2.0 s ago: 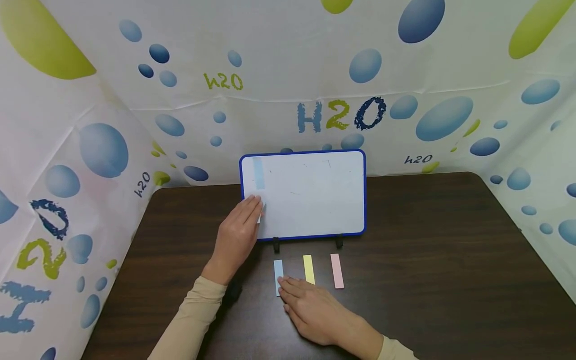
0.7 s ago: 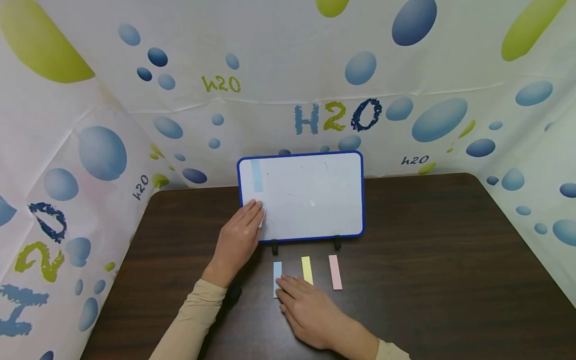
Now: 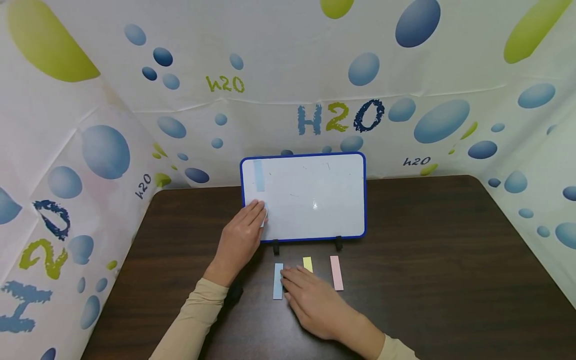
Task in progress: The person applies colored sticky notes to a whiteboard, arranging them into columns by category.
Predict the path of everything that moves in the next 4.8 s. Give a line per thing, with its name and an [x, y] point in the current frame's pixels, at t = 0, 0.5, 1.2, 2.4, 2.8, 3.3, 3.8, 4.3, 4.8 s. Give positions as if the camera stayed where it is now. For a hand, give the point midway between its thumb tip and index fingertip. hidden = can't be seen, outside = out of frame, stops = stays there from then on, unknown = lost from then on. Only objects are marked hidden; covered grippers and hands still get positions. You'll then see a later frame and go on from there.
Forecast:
right hand: [276, 287] [287, 268] [319, 230] [338, 219] [338, 220] unknown

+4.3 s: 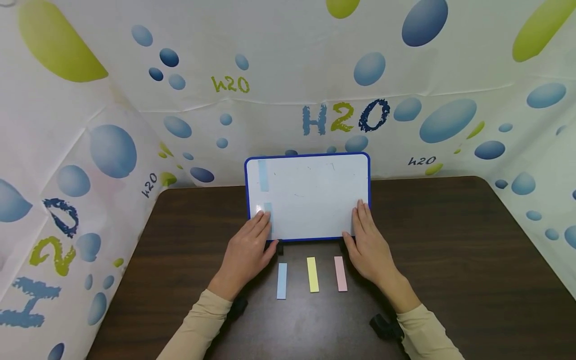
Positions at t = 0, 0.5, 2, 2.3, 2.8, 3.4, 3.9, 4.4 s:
left hand: [267, 231] [266, 231] [297, 259] [308, 274] stops
right hand: [342, 221] [342, 221] [336, 228] [334, 231] [327, 238] [317, 264] [310, 277] [308, 278]

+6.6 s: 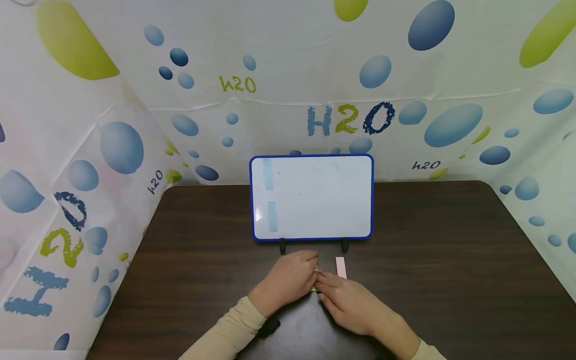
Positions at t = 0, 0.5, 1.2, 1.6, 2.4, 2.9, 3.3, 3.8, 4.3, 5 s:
yellow sticky note: [317, 268] [317, 268] [315, 263] [313, 259] [312, 247] [307, 237] [306, 231] [304, 215] [300, 200] [297, 181]
left hand: [311, 266] [309, 266] [307, 260] [305, 258] [305, 248] [301, 236] [300, 227] [298, 211] [295, 197] [291, 177]

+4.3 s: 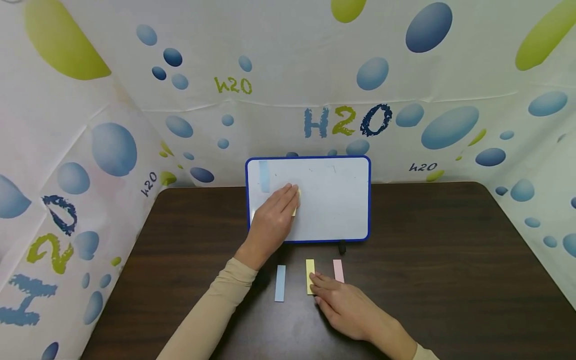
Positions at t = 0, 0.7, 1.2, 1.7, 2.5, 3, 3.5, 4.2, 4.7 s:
yellow sticky note: [297, 202] [294, 183] [293, 177] [295, 177] [296, 179] [296, 179] [296, 179] hidden hidden
left hand: [292, 199] [288, 179] [287, 170] stops

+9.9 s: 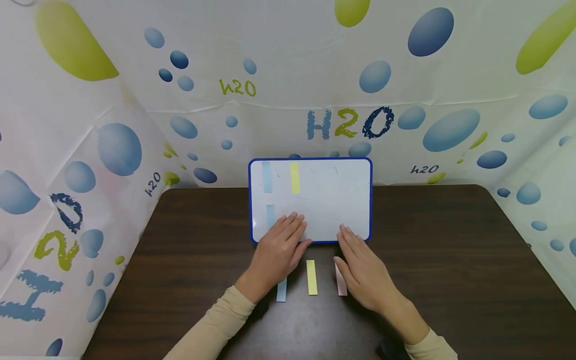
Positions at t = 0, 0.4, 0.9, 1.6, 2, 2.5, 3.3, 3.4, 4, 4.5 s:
left hand: [302, 233] [306, 245] [307, 271] [304, 281] [304, 280] [306, 280] [305, 271] stops
right hand: [329, 248] [327, 251] [319, 267] [309, 285] [310, 284] [308, 285] [307, 288] stops

